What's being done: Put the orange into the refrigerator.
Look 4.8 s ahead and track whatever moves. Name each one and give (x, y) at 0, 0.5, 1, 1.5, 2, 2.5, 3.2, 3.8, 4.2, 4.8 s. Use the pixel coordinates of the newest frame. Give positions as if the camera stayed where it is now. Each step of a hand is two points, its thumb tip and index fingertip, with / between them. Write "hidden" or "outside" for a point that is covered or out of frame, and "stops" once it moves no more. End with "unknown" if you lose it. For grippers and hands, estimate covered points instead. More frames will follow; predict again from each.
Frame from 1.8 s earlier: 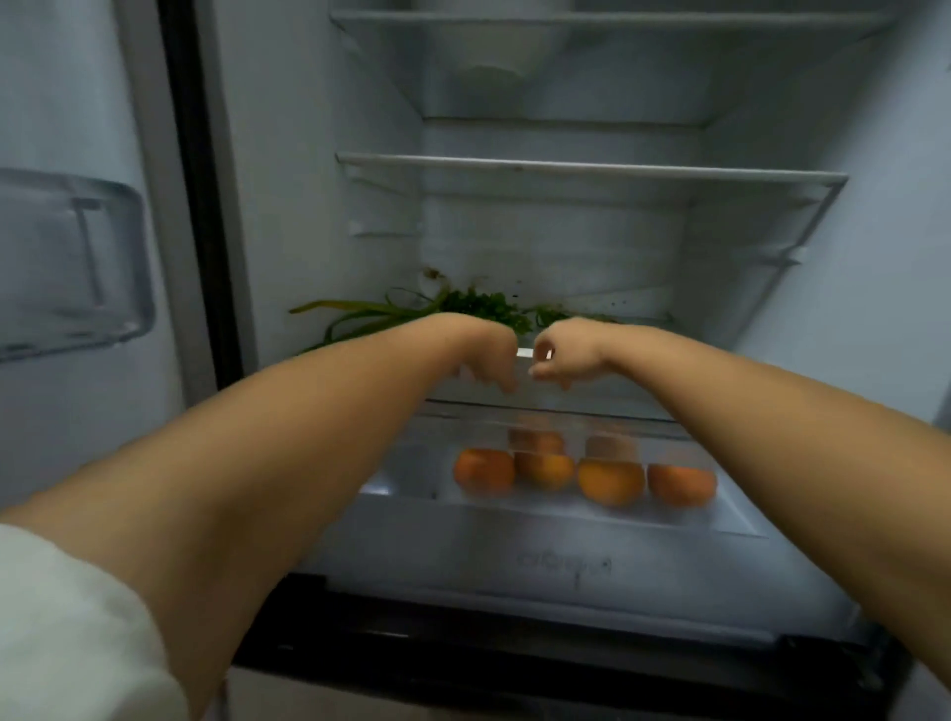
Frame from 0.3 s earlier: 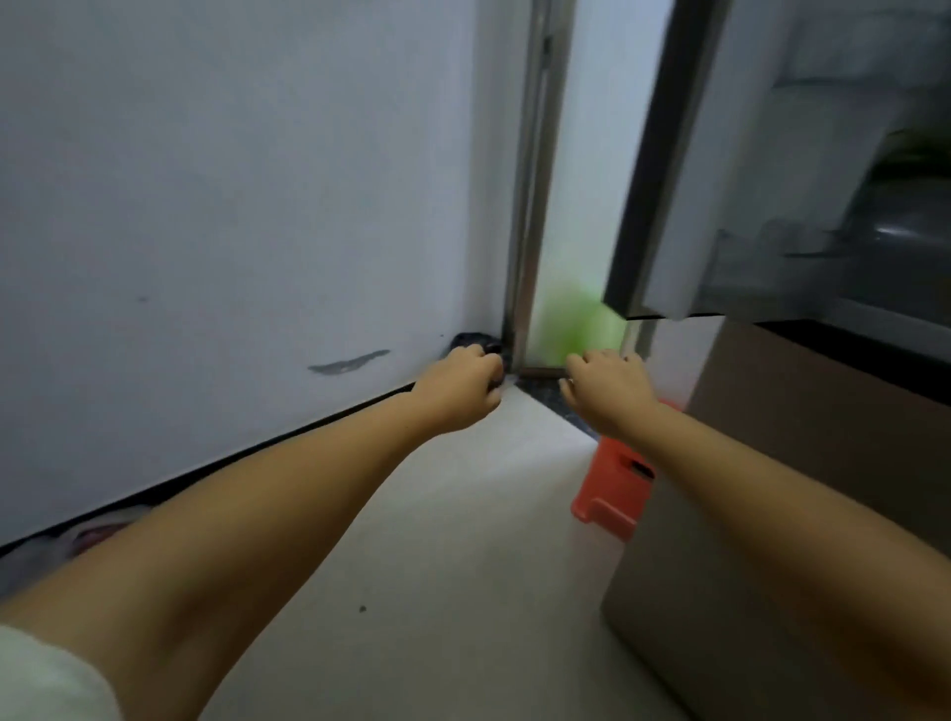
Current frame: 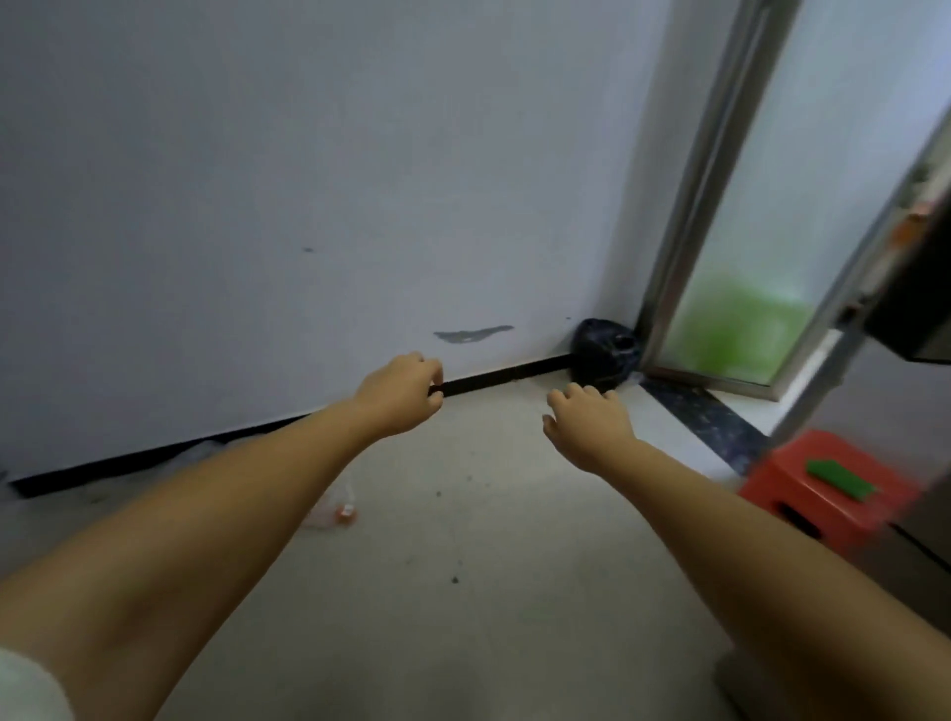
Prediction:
orange: (345, 514) (345, 514) (345, 514) (345, 514) (345, 514) (343, 513) (347, 525) (326, 484) (325, 434) (365, 315)
small clear plastic bag with red print: (327, 505) (327, 505) (327, 505) (327, 505) (327, 505) (327, 506) (333, 510) (321, 485) (300, 440) (238, 352)
left hand: (440, 389)/(437, 381) (253, 402)/(248, 408) (198, 369)/(195, 383) (244, 399)/(246, 404) (297, 490)/(299, 492) (311, 481)/(315, 483) (317, 502)/(328, 500) (311, 485)/(316, 485) (299, 422)/(303, 424) (335, 295)/(340, 301)
right hand: (546, 409)/(554, 401) (361, 380)/(370, 377) (280, 368)/(286, 370) (300, 393)/(307, 396) (331, 459)/(327, 460) (334, 505)/(340, 504) (338, 514)/(349, 516) (316, 481)/(323, 477) (311, 432)/(328, 422) (346, 307)/(372, 294)

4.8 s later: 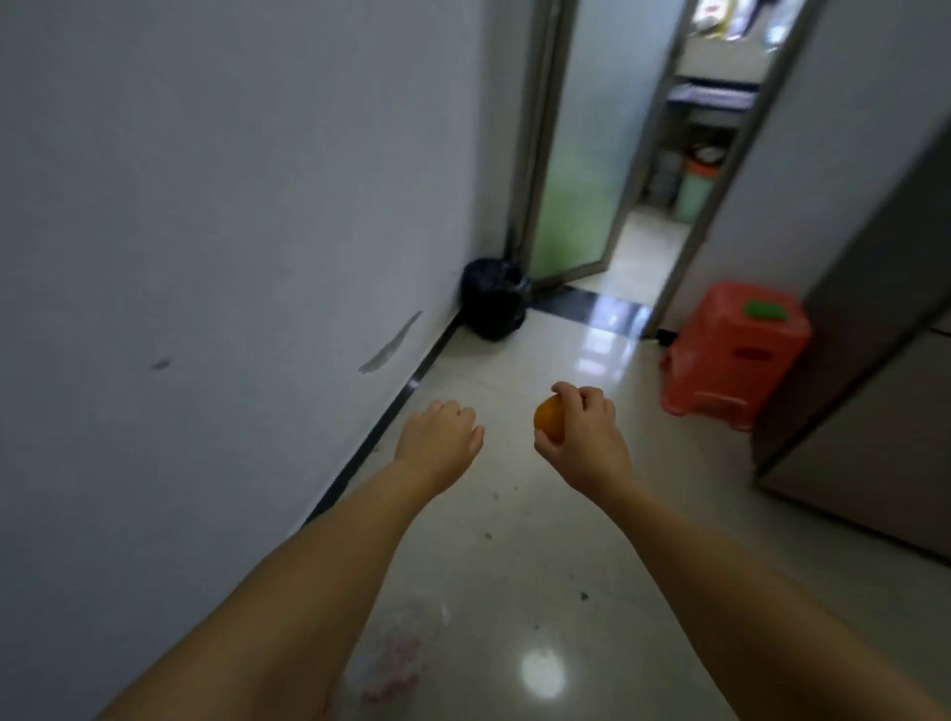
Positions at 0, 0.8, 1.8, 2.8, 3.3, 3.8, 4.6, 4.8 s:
orange: (553, 419) outside outside outside outside outside outside outside
left hand: (478, 420)/(464, 422) outside outside outside outside outside outside outside
right hand: (536, 429)/(555, 383) outside outside outside outside outside outside outside

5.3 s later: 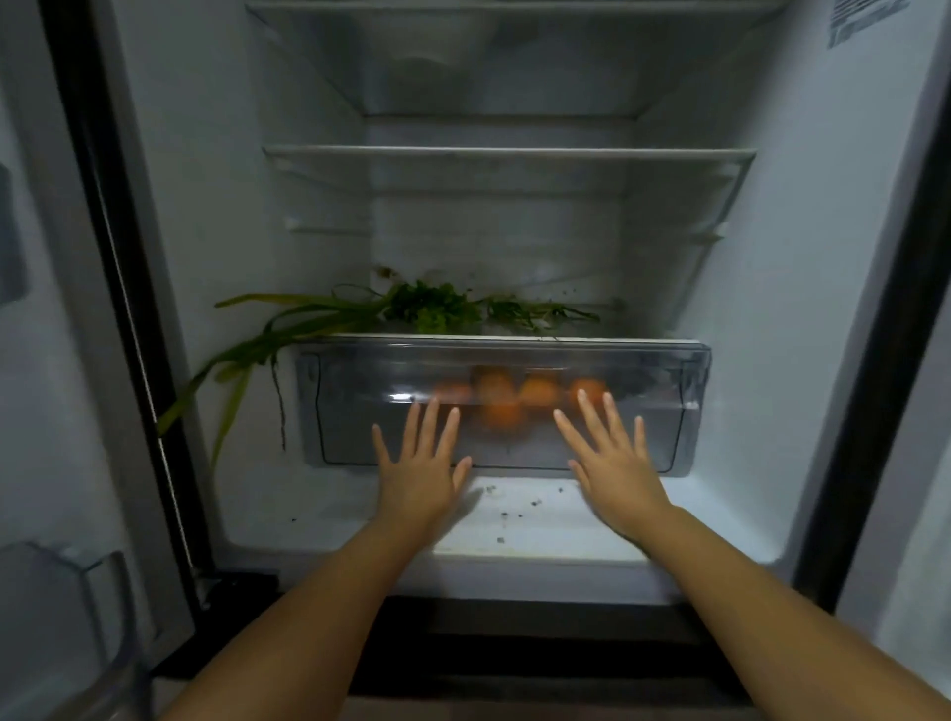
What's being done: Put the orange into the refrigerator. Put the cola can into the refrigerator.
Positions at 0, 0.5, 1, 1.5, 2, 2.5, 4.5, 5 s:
clear refrigerator drawer: (501, 406) (503, 405) (510, 443) stops
left hand: (468, 457)/(452, 403) (469, 423)/(457, 380) (452, 532)/(442, 557) outside unknown
right hand: (571, 454)/(564, 402) (573, 425)/(568, 393) (562, 527)/(567, 504) outside unknown

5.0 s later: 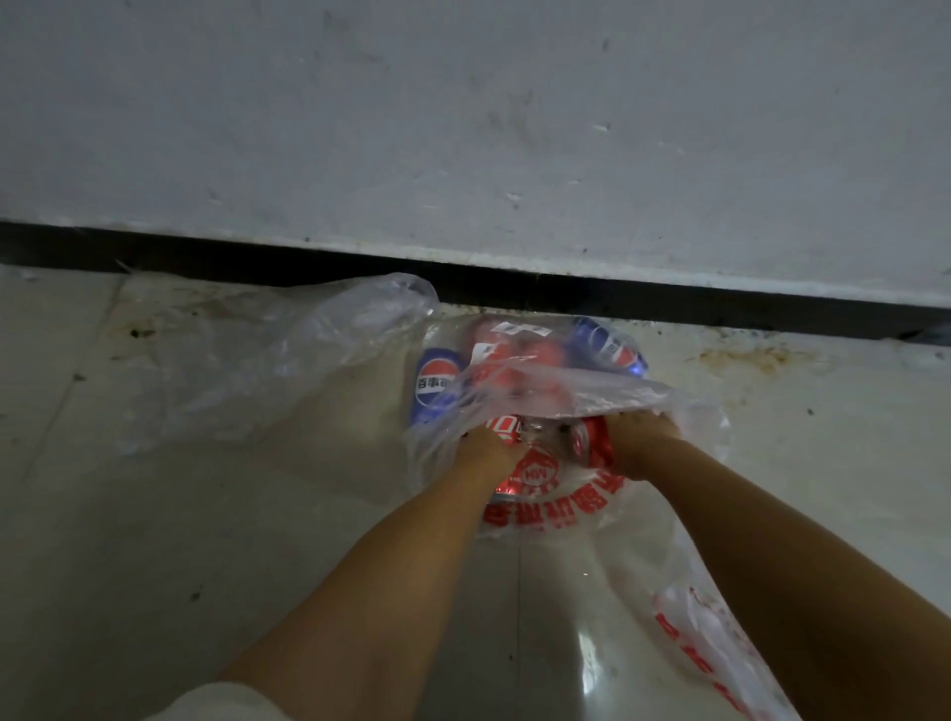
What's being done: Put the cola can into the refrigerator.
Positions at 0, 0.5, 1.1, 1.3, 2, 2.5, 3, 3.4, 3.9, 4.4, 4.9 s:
red cola can: (504, 450) (500, 475) (500, 464) (504, 462) outside hidden hidden hidden hidden hidden hidden
red cola can: (602, 442) (591, 459) (572, 444) (569, 436) outside hidden hidden hidden hidden hidden hidden
left hand: (529, 440)/(481, 426) (525, 479)/(478, 442) (539, 453)/(493, 439) (533, 440)/(500, 434) outside/(836, 660) unknown
right hand: (601, 439)/(605, 416) (575, 471)/(580, 450) (557, 420)/(575, 404) (563, 408)/(565, 408) outside unknown

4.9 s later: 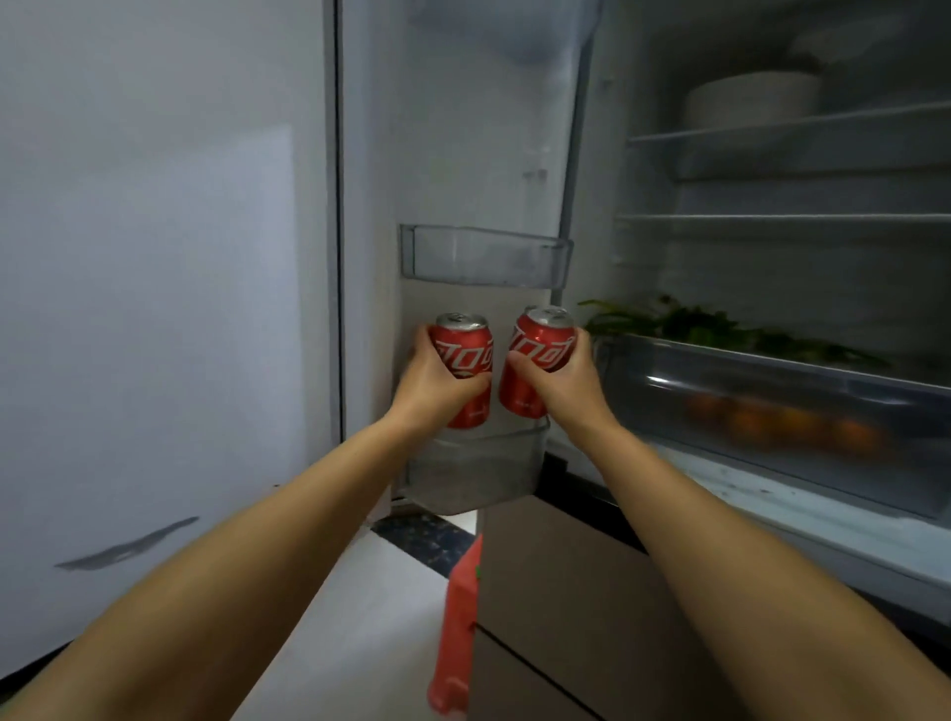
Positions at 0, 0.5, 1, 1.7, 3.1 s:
red cola can: (462, 370) (455, 416) (454, 435) (445, 449) hidden
red cola can: (536, 361) (510, 413) (510, 425) (538, 425) hidden
left hand: (492, 376)/(449, 333) (482, 421)/(433, 372) (491, 423)/(438, 370) (435, 409)/(423, 399) unknown
right hand: (511, 363)/(551, 334) (474, 408)/(496, 388) (479, 420)/(512, 388) (455, 391)/(456, 380) outside

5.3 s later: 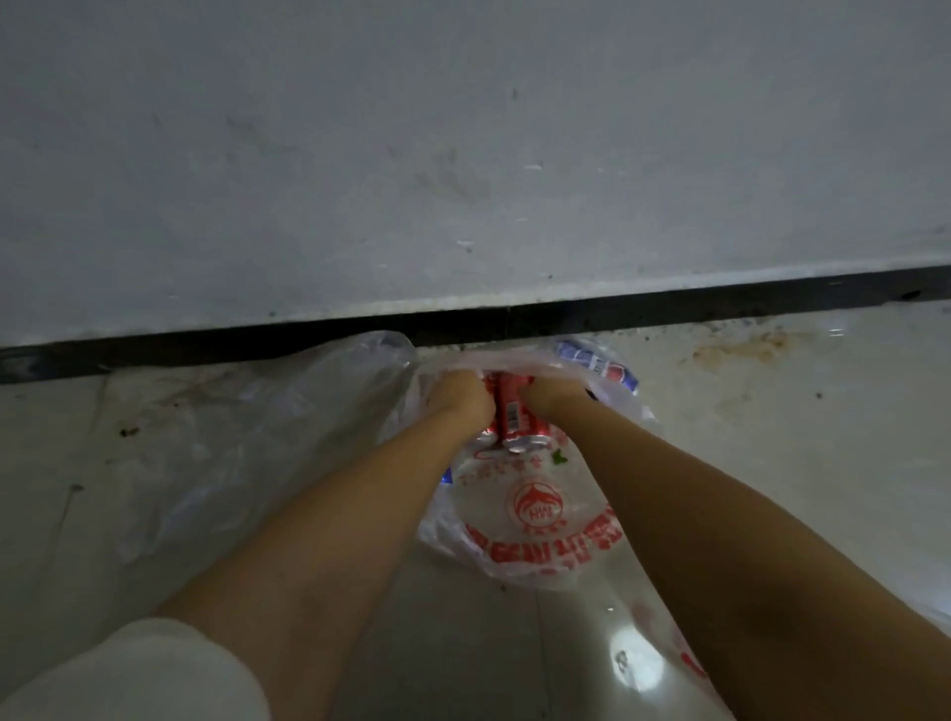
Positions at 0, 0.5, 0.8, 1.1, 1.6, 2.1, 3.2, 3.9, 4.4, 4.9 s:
red cola can: (483, 412) (483, 397) (507, 448) (506, 463) (539, 581) hidden hidden hidden hidden hidden
red cola can: (522, 412) (535, 423) (555, 438) (556, 452) (751, 596) hidden hidden hidden hidden hidden
left hand: (476, 379)/(487, 395) (507, 401)/(449, 362) (531, 465)/(486, 390) (528, 470)/(476, 408) (630, 571)/(508, 489) unknown
right hand: (509, 401)/(535, 406) (505, 436)/(560, 401) (516, 444)/(579, 404) (528, 457)/(560, 439) (627, 565)/(635, 528) unknown

